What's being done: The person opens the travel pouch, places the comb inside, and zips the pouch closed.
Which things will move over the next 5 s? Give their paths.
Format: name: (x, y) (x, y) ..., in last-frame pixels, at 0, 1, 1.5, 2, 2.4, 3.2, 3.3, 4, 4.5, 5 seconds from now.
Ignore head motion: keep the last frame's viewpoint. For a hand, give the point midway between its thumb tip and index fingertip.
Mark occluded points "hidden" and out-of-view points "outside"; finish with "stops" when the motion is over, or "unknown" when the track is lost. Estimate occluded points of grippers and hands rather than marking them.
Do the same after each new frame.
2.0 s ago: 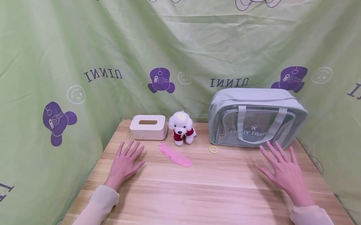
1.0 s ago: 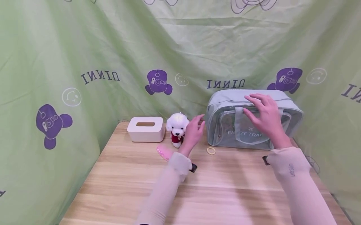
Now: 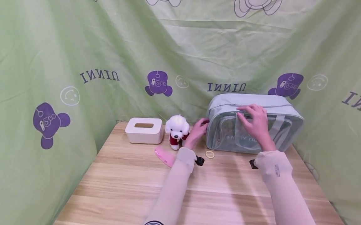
left hand: (211, 122) (210, 123) (209, 124) (207, 121) (207, 119) (207, 114) (209, 113) (222, 108) (227, 108) (226, 109)

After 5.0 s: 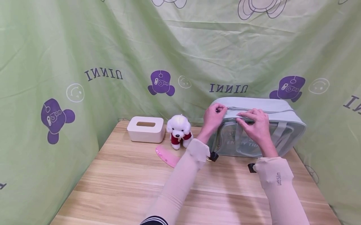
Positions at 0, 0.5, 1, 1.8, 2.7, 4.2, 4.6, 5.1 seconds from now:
left hand: (227, 109) (225, 114) (221, 116) (221, 120) (221, 122) stops
right hand: (239, 118) (239, 117) (235, 109) (226, 113) (228, 115) (224, 117) (224, 118) (225, 120)

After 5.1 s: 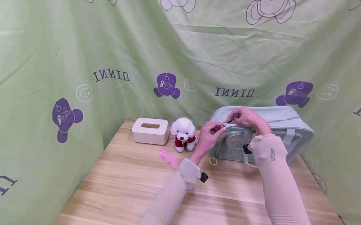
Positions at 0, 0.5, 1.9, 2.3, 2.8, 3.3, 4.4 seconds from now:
right hand: (230, 124) (230, 122) (240, 112) (252, 110) (262, 110) (275, 109) (293, 110)

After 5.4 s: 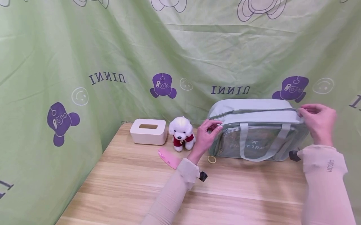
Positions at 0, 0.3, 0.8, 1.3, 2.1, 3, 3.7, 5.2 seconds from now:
left hand: (224, 125) (223, 125) (222, 123) (220, 124) (181, 133) (163, 145) (164, 152) (166, 157)
right hand: (300, 109) (299, 109) (298, 108) (298, 108) (298, 110) (297, 109) (267, 110) (265, 113)

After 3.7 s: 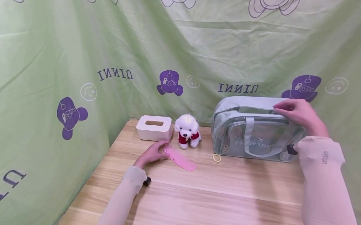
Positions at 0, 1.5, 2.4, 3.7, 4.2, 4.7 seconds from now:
pink comb: (180, 159) (180, 159) (180, 159) (178, 147) (191, 135) (217, 115)
left hand: (169, 149) (172, 154) (170, 155) (166, 146) (177, 134) (203, 115)

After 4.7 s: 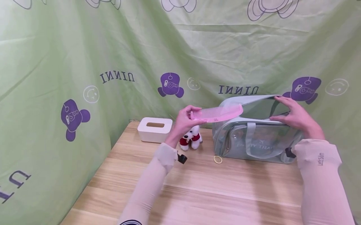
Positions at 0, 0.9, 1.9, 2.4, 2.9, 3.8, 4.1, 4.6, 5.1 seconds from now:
pink comb: (217, 114) (234, 108) (237, 115) (237, 115) hidden hidden hidden hidden hidden
left hand: (203, 116) (223, 109) (232, 109) (235, 110) (236, 110) (236, 118) stops

